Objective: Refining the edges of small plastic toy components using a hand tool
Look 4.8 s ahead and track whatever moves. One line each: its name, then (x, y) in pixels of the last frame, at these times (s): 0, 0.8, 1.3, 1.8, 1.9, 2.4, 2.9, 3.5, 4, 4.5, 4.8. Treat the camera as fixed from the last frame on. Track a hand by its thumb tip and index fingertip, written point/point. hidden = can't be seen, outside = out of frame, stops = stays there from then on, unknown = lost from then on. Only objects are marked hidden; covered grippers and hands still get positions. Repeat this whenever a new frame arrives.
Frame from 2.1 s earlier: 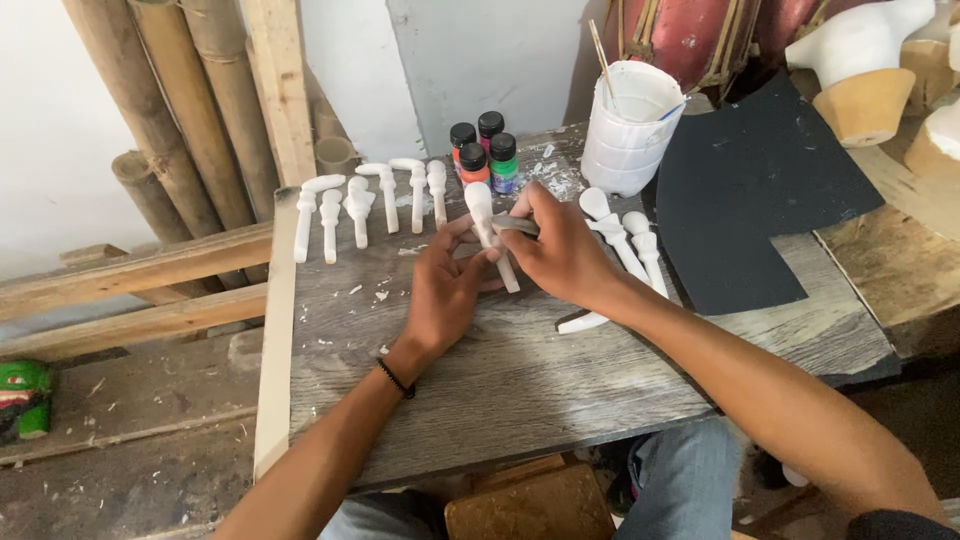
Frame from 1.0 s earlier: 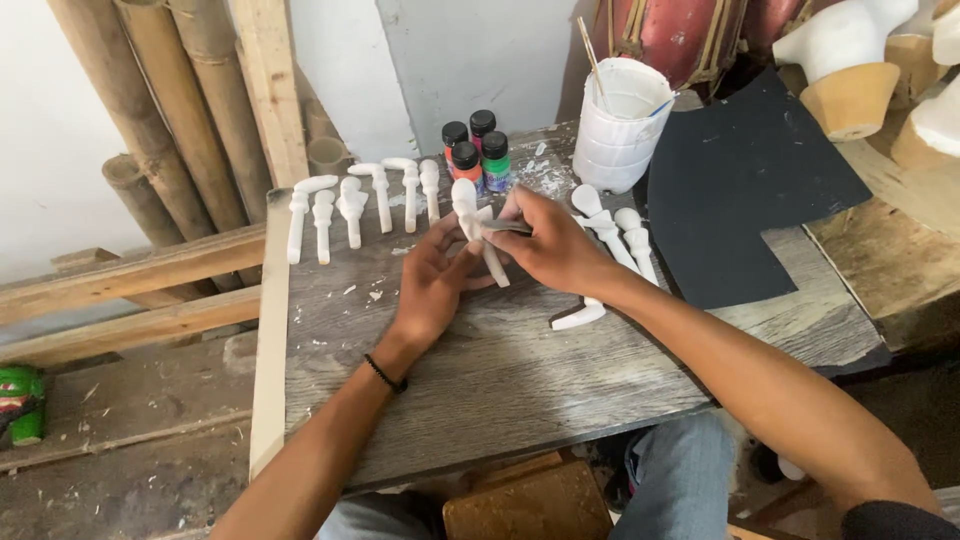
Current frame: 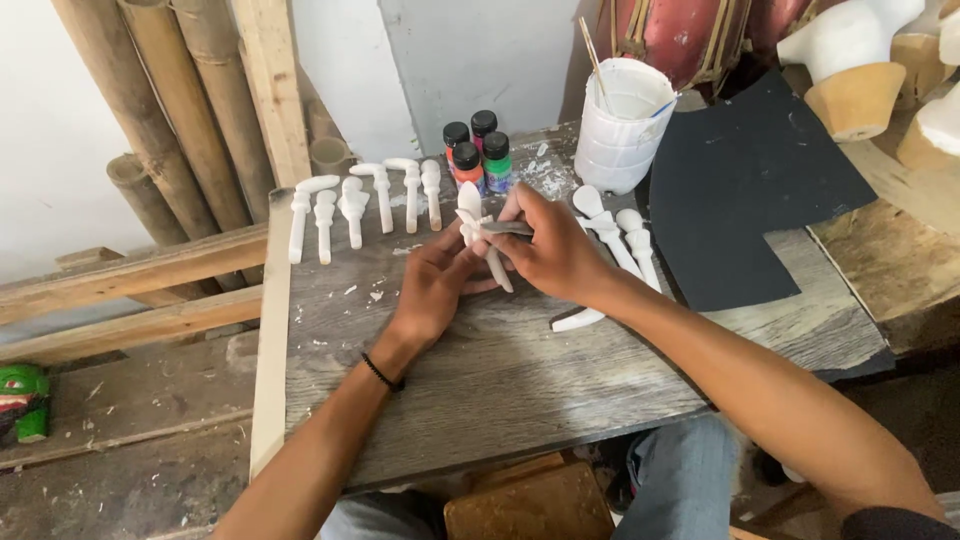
left hand: (484, 244)/(482, 209) (467, 238)/(481, 218) (463, 239)/(476, 217) (472, 241)/(490, 219) (475, 241)/(490, 221) (473, 233)/(482, 215) stops

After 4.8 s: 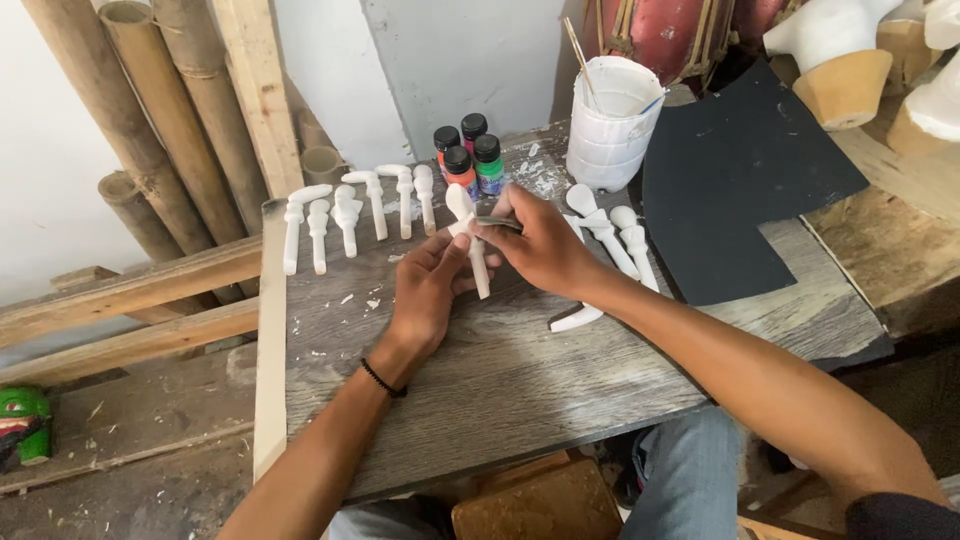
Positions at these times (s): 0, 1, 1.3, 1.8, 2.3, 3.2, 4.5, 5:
left hand: (463, 234)/(477, 225) (472, 238)/(460, 203) (489, 251)/(472, 214) stops
right hand: (482, 223)/(498, 227) (477, 225)/(498, 225) (477, 227)/(496, 227) (485, 229)/(501, 227) (484, 236)/(504, 230) (478, 238)/(496, 233) (470, 236)/(497, 230) (488, 206)/(510, 206)

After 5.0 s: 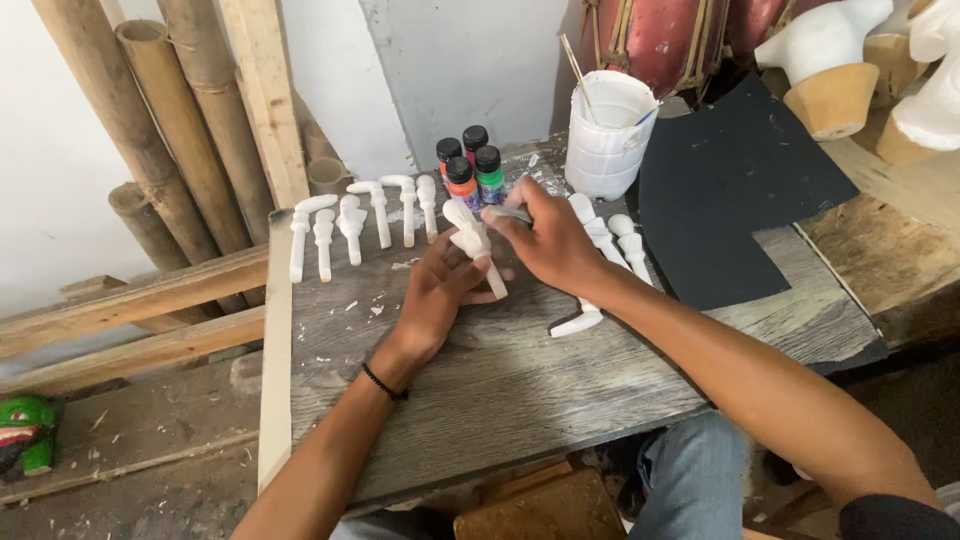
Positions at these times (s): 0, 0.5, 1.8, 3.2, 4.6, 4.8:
folded gray sandpaper: (509, 214) (503, 227) (500, 238) (500, 244) (502, 236) (508, 216)
right hand: (488, 214)/(510, 214) (488, 231)/(505, 224) (485, 245)/(500, 238) (487, 253)/(499, 244) (478, 245)/(492, 247) (487, 219)/(506, 219)

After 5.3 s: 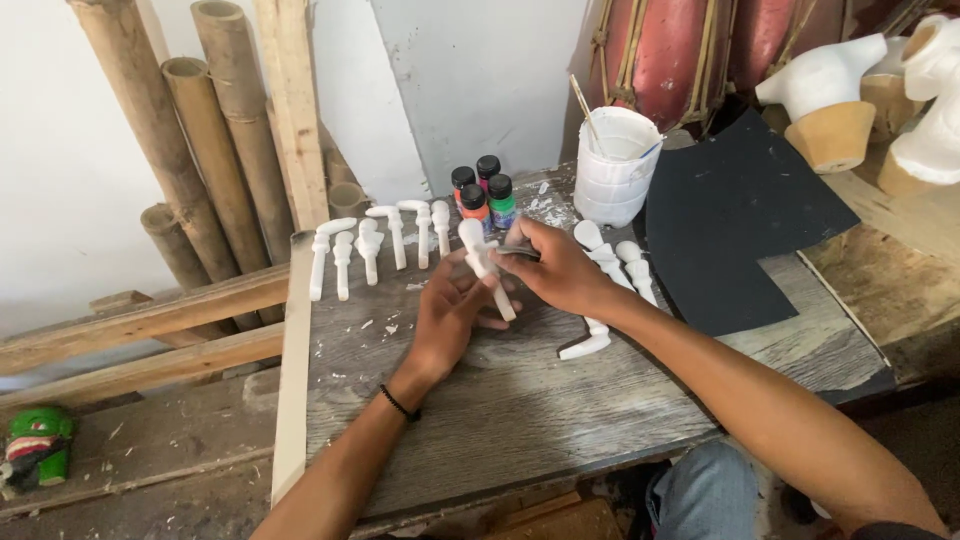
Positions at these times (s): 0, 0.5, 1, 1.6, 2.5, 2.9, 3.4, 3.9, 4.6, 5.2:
white carved puppet hand piece: (485, 268) (446, 248) (483, 250) (493, 256) (486, 279) (488, 275) (488, 276) (487, 276) (487, 274) (486, 285)
folded gray sandpaper: (516, 252) (511, 274) (533, 245) (535, 237) (510, 265) (524, 245) (519, 248) stops
left hand: (491, 275)/(482, 249) (454, 258)/(433, 253) (482, 273)/(464, 248) (490, 278)/(471, 245) (504, 297)/(491, 277) (502, 291)/(492, 278) (501, 290)/(491, 269) (499, 292)/(497, 283) stops
right hand: (501, 254)/(509, 260) (473, 282)/(479, 276) (535, 246)/(514, 216) (535, 229)/(515, 212) (490, 265)/(517, 262) (508, 242)/(534, 244) (505, 248)/(528, 249) stops

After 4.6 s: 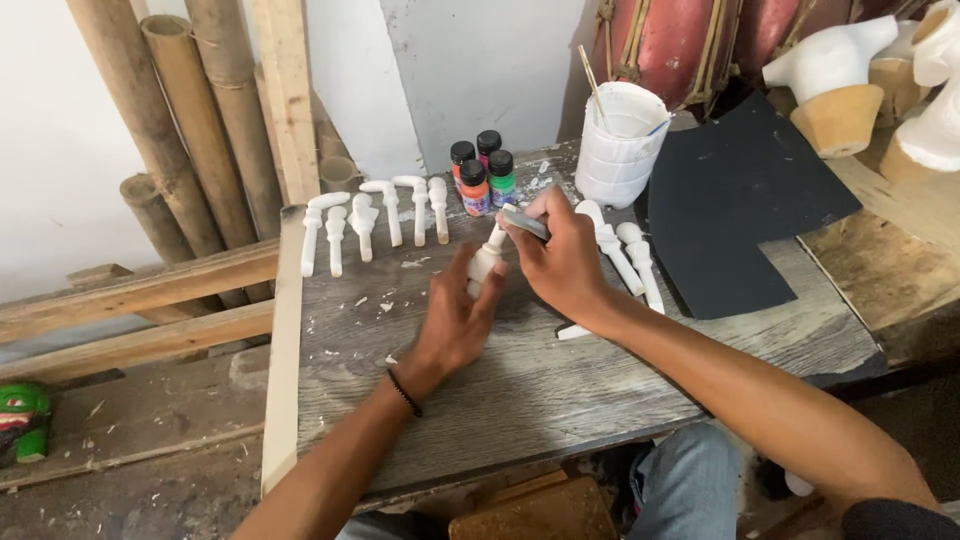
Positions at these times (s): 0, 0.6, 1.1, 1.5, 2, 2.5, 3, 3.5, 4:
folded gray sandpaper: (525, 224) (519, 228) (516, 226) (509, 240) (508, 248) (506, 250) (505, 249) (504, 244) (512, 230)
right hand: (504, 218)/(530, 223) (501, 221)/(526, 225) (504, 223)/(526, 225) (495, 238)/(512, 234) (494, 250)/(511, 240) (491, 252)/(508, 248) (488, 251)/(508, 245) (494, 246)/(513, 240) (506, 236)/(521, 231)

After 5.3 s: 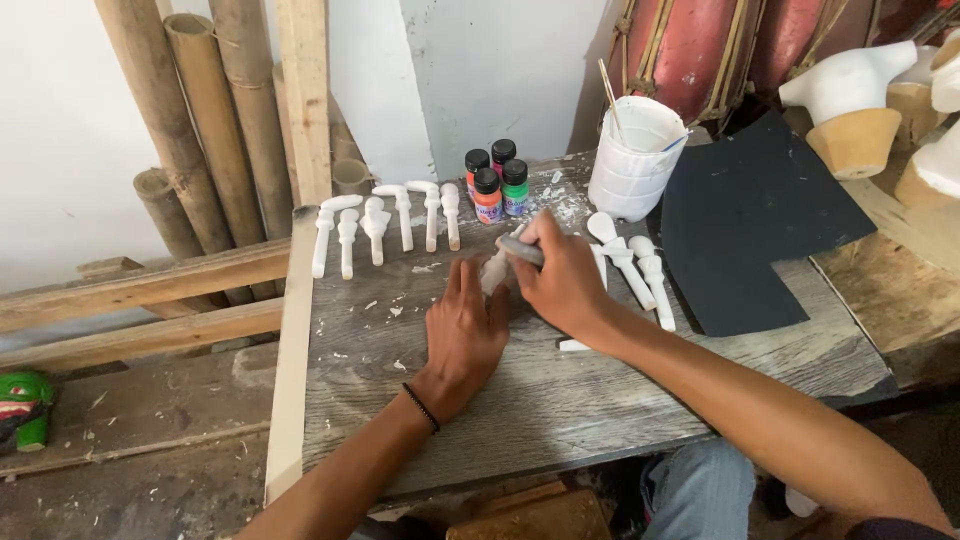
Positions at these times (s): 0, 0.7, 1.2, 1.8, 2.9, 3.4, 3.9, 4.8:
folded gray sandpaper: (521, 249) (526, 234) (533, 228) (516, 255) (520, 246) (530, 239) (532, 233) (529, 243)
right hand: (506, 255)/(522, 245) (515, 237)/(537, 233) (522, 229)/(536, 234) (507, 254)/(525, 257) (508, 248)/(526, 246) (515, 236)/(537, 239) (518, 233)/(543, 229) (517, 242)/(537, 239)

